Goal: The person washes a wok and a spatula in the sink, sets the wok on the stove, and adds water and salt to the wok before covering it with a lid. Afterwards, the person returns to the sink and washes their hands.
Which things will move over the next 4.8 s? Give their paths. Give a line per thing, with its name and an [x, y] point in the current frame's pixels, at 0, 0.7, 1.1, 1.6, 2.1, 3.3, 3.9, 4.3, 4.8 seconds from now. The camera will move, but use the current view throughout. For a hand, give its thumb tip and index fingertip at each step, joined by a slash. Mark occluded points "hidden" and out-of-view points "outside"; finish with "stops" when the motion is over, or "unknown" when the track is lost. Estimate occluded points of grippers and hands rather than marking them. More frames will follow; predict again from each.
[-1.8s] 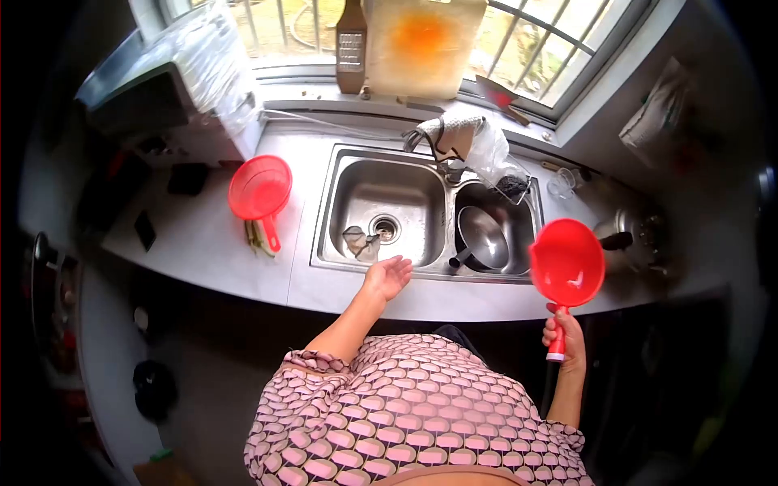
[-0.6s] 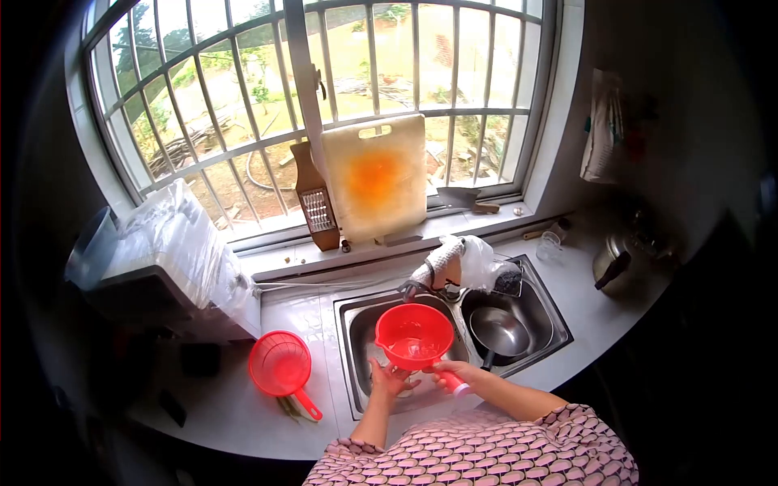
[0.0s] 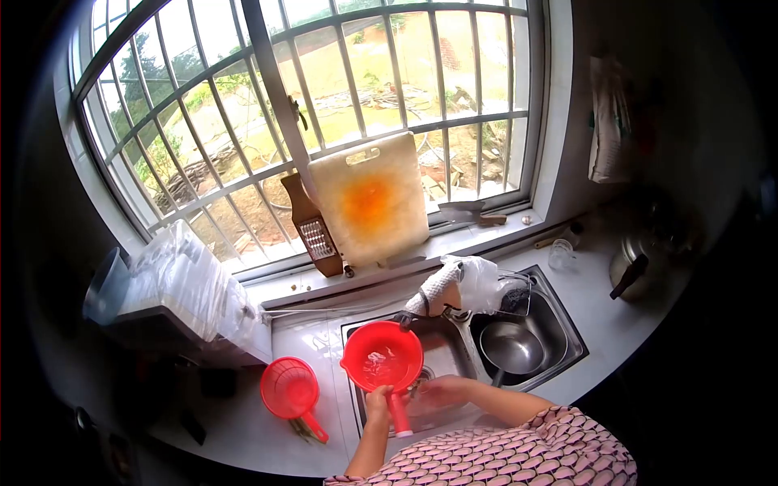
red plastic water scoop: [383, 358] [375, 351] [379, 357] [358, 367] [359, 367] [318, 347] stops
left hand: [390, 386]/[393, 381] [393, 380]/[345, 370] [386, 388]/[344, 373] [371, 392]/[366, 388] [368, 391]/[373, 390] [372, 379]/[346, 367] [475, 393]/[475, 388] [443, 389]/[447, 371] [416, 363]/[419, 363]
right hand: [423, 388]/[420, 394] [395, 371]/[396, 368] [402, 368]/[400, 367] [422, 383]/[424, 376] [425, 387]/[425, 382] [441, 398]/[439, 388] [413, 377]/[409, 379] [420, 360]/[413, 362] [385, 396]/[381, 386]

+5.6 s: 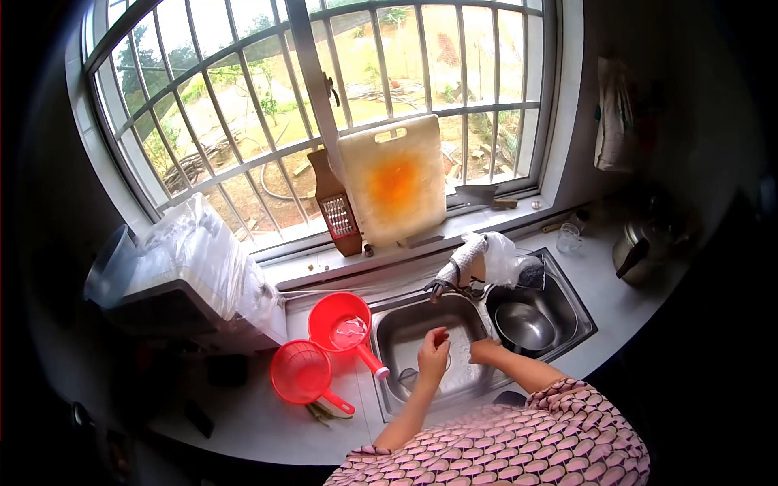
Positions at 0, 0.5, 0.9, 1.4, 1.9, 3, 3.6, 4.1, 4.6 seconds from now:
left hand: [451, 343]/[448, 333] [532, 381]/[533, 368] [484, 360]/[482, 357] [433, 342]/[442, 351] [433, 344]/[437, 356] [423, 333]/[427, 344] [446, 352]/[453, 360] [481, 356]/[478, 353] [455, 334]/[455, 334]
right hand: [466, 359]/[470, 351] [450, 378]/[445, 370] [445, 374]/[444, 371] [431, 395]/[442, 383] [411, 374]/[412, 362] [417, 402]/[405, 388] [411, 386]/[422, 385] [408, 400]/[432, 393] [404, 399]/[412, 393]

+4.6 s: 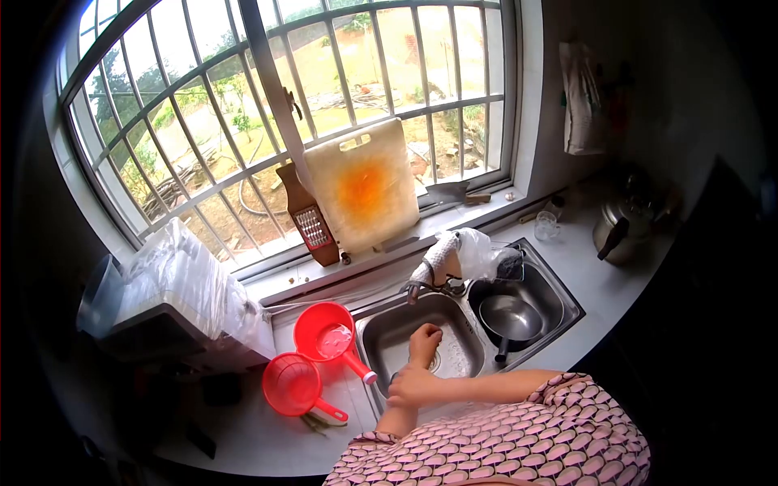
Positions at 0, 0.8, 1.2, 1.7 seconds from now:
left hand: [438, 333]/[438, 333] [440, 346]/[442, 338] [519, 387]/[512, 363] [519, 395]/[525, 361]
right hand: [393, 401]/[401, 395] [460, 382]/[453, 369] [432, 384]/[425, 376] [430, 344]/[422, 347]

